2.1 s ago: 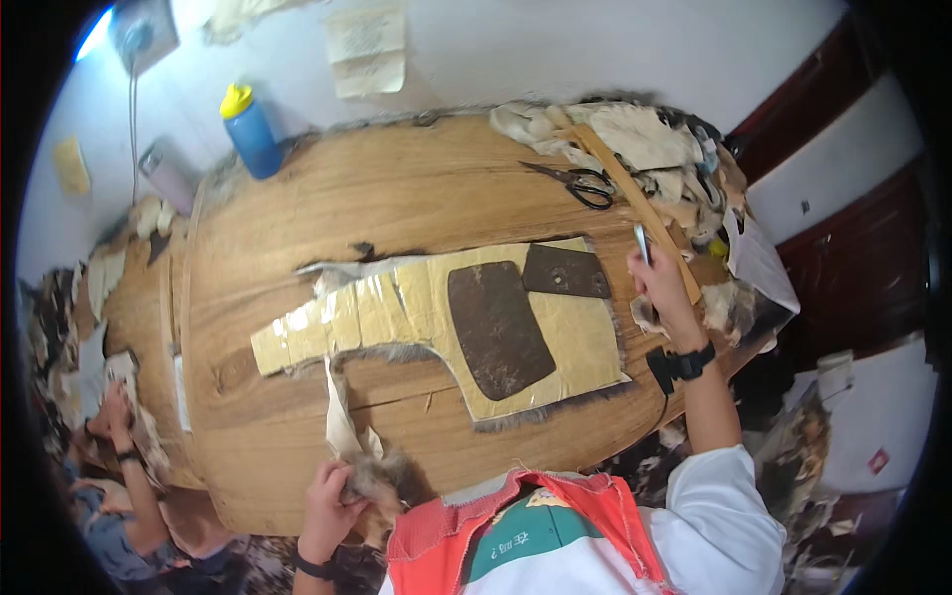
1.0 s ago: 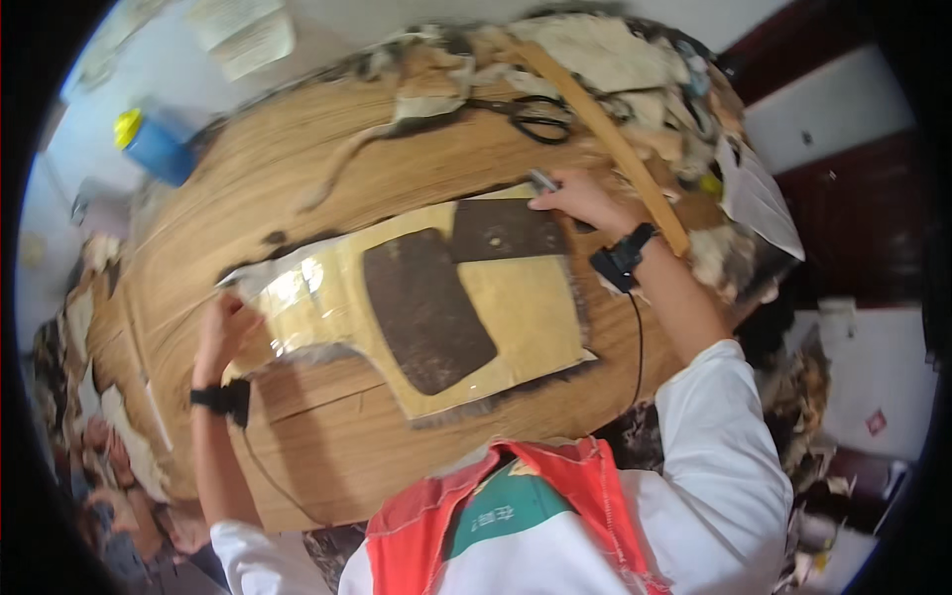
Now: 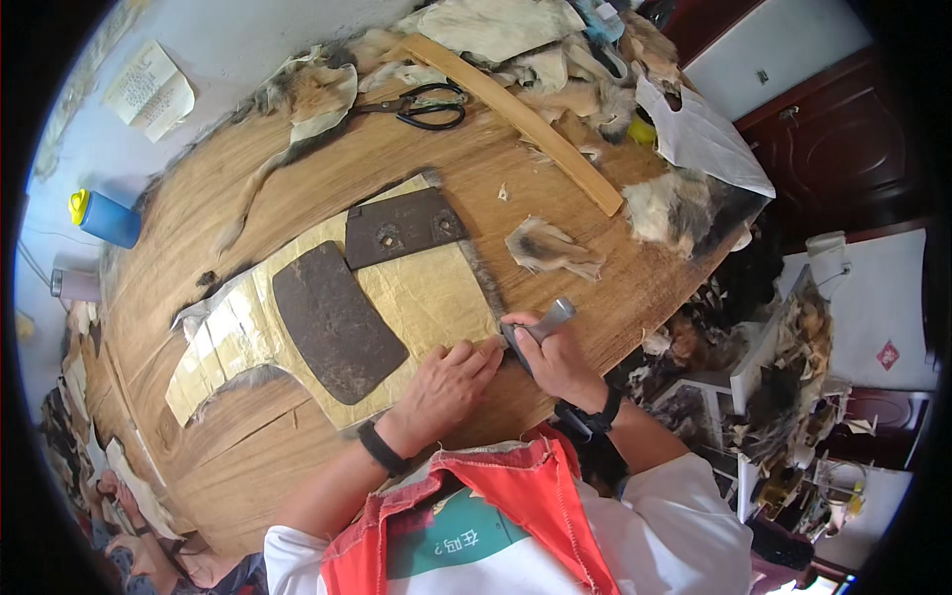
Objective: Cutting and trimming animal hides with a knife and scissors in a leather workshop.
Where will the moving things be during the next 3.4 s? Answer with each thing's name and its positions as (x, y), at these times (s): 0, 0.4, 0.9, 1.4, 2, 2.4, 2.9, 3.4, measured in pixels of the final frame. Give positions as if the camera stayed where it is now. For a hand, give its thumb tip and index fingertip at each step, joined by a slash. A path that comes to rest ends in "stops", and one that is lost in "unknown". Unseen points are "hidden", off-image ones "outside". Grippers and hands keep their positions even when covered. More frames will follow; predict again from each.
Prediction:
steel hide knife: (535, 330) (535, 341) (601, 250) (440, 158) (319, 164) (171, 206) (282, 342) (307, 386)
yellow pattern template: (286, 327) (288, 330) (282, 316) (284, 322) (266, 360) (227, 327) (204, 341) (204, 341)
large shaped fur hide: (201, 311) (201, 311) (201, 311) (191, 320) (192, 409) (198, 417) (177, 451) (177, 451)
large dark weight plate: (336, 321) (336, 321) (336, 321) (336, 321) (317, 321) (226, 267) (230, 249) (230, 249)
small dark weight plate with hole: (403, 228) (403, 228) (403, 228) (403, 228) (295, 226) (179, 239) (174, 224) (174, 224)
left hand: (481, 399)/(497, 350) (481, 391)/(495, 347) (370, 388)/(368, 359) (207, 338)/(194, 331) (266, 451)/(265, 467) (321, 428)/(333, 441) (256, 421)/(242, 406) (294, 419)/(264, 384)
right hand: (519, 332)/(509, 322) (514, 340)/(507, 326) (572, 282)/(562, 278) (434, 183)/(457, 171) (330, 175)/(338, 161) (183, 200)/(187, 193) (288, 353)/(289, 338) (314, 393)/(295, 367)

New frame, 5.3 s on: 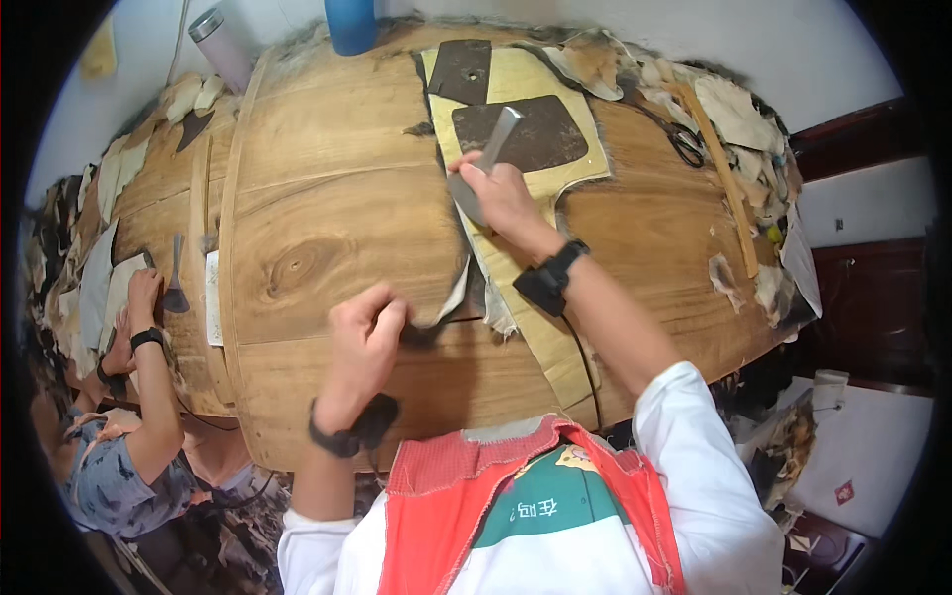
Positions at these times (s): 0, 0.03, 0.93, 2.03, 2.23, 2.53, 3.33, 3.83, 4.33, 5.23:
steel hide knife: (483, 167) (492, 168) (504, 261) (644, 274) (558, 282) (514, 278) (579, 291) (605, 304) (629, 262) (662, 218)
thin dark-furred hide strip: (442, 309) (437, 313) (384, 375) (384, 375) (384, 375) (384, 375) (384, 375) (384, 375) (466, 331) hidden
small white hide offcut: hidden hidden hidden hidden (454, 418) (454, 418) (454, 418) (454, 418) (502, 366) hidden
ragged pale hide trimming: hidden hidden hidden hidden hidden hidden hidden (545, 364) (503, 346) hidden
left hand: (424, 298)/(440, 291) (412, 311)/(419, 305) (479, 298)/(474, 297) (459, 261)/(482, 255) (485, 328)/(479, 331) (498, 319)/(490, 325) (542, 329)/(537, 332) (511, 363)/(505, 373) (499, 380)/(471, 353) (547, 359)/(529, 314)
right hand: (469, 161)/(462, 163) (478, 166)/(466, 170) (489, 270)/(480, 260) (632, 278)/(612, 287) (552, 303)/(537, 309) (506, 300)/(493, 301) (566, 317)/(553, 314) (598, 324)/(586, 326) (628, 287)/(604, 283) (702, 269)/(707, 261)

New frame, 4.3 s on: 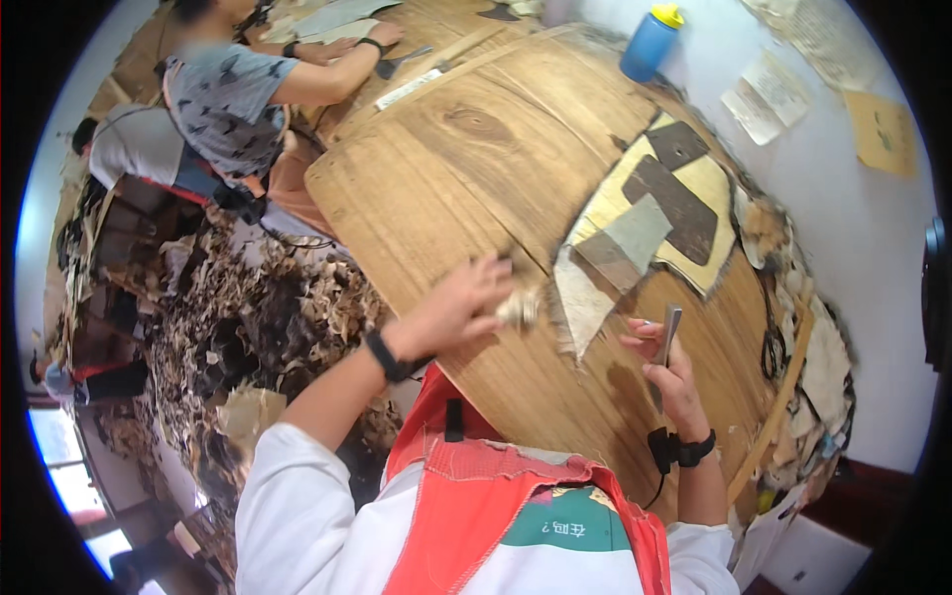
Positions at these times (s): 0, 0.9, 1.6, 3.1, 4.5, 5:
steel hide knife: (665, 351) (715, 374) stops
small tan fur scrap: hidden (704, 458) (679, 481) stops
long tan fur strip: hidden hidden hidden (649, 403) (576, 349) (567, 373)
left hand: (498, 323)/(506, 284) (540, 356)/(568, 306) (535, 357)/(565, 303) (565, 413)/(598, 392) (491, 288)/(501, 289) (482, 307)/(496, 300)
right hand: (647, 366)/(634, 344) (698, 455)/(706, 455) (776, 465)/(784, 462) (675, 435)/(691, 419) (614, 434)/(622, 424) (599, 447)/(603, 434)

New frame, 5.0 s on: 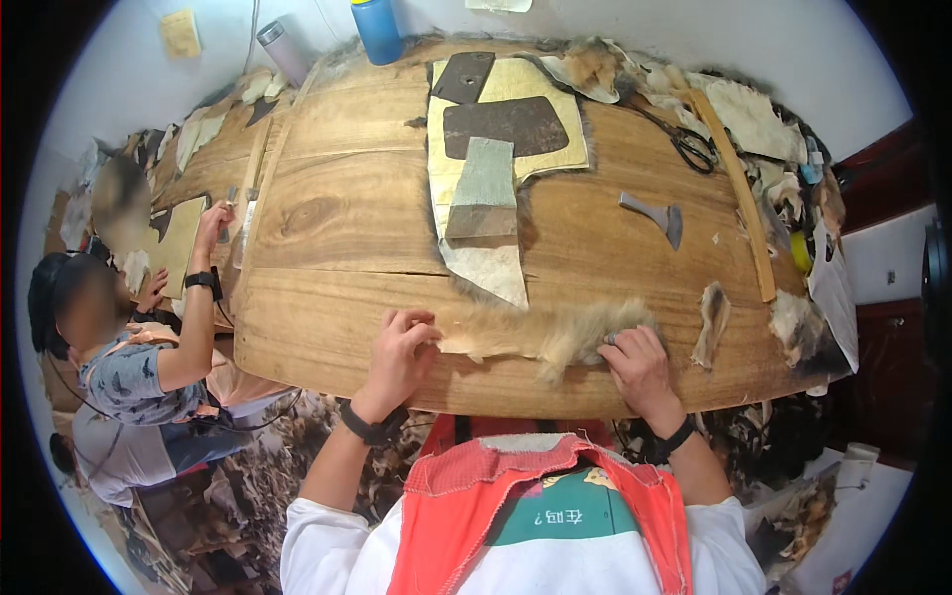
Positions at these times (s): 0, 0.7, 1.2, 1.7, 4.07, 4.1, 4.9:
black scissors: (686, 143) (686, 143) (686, 143) (677, 140) (632, 323) stops
long tan fur strip: (535, 333) (523, 334) (533, 338) (534, 339) (472, 304) (478, 309) (469, 369)
left hand: (428, 347)/(430, 334) (437, 280)/(433, 281) (472, 330)/(461, 286) (526, 381)/(516, 333) (342, 296)/(361, 270) (334, 302)/(347, 279) (413, 354)/(421, 337)
right hand: (615, 362)/(607, 350) (596, 359)/(604, 353) (617, 358)/(632, 349) (694, 153)/(689, 138) (581, 359)/(566, 343) (569, 367)/(554, 350) (555, 351)/(564, 356)

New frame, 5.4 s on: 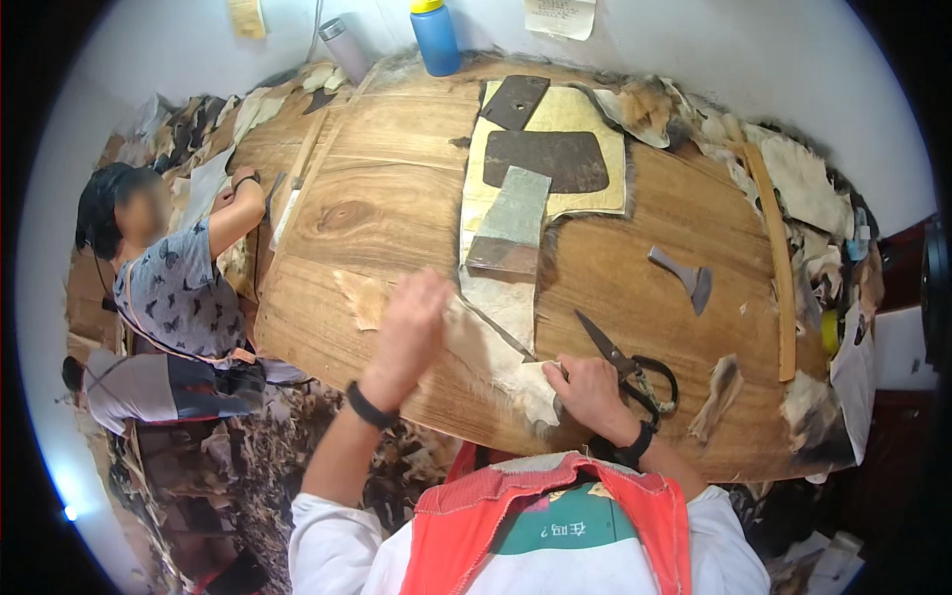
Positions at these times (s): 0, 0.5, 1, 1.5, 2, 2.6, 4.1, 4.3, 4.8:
yellow pattern template: (533, 193) (533, 193) (534, 191) (520, 212) (511, 220) (570, 198) stops
long tan fur strip: (473, 345) (499, 362) (456, 299) stops
left hand: (438, 307)/(430, 285) (505, 370)/(485, 314) (500, 359)/(475, 301) (481, 384)/(468, 341) unknown
right hand: (547, 366)/(567, 379) (564, 381)/(584, 385) (547, 235)/(560, 218) (530, 312)/(530, 288) (532, 353)/(511, 345) (536, 411)/(513, 343) (535, 387)/(520, 321) (528, 386)/(514, 315) (548, 400)/(550, 343)

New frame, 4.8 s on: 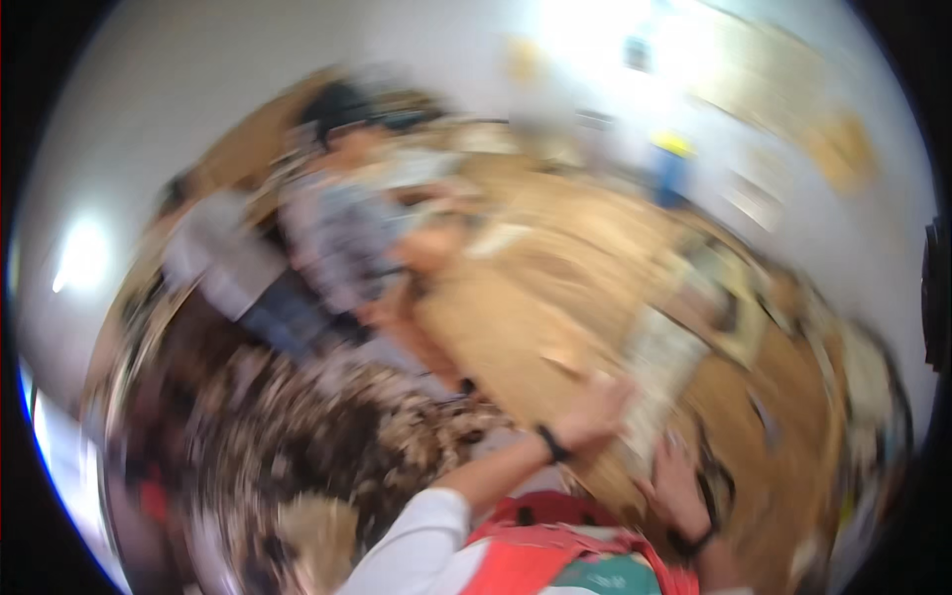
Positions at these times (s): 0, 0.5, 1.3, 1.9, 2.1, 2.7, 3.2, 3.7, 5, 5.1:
left hand: (623, 435)/(628, 389) (450, 314)/(476, 257) outside (597, 565)/(606, 563) outside unknown
right hand: (631, 482)/(657, 436) (717, 587)/(739, 578) outside (747, 536)/(744, 544) (744, 536)/(741, 540) (740, 530)/(736, 533) (745, 528)/(742, 532) (739, 528)/(736, 530) stops

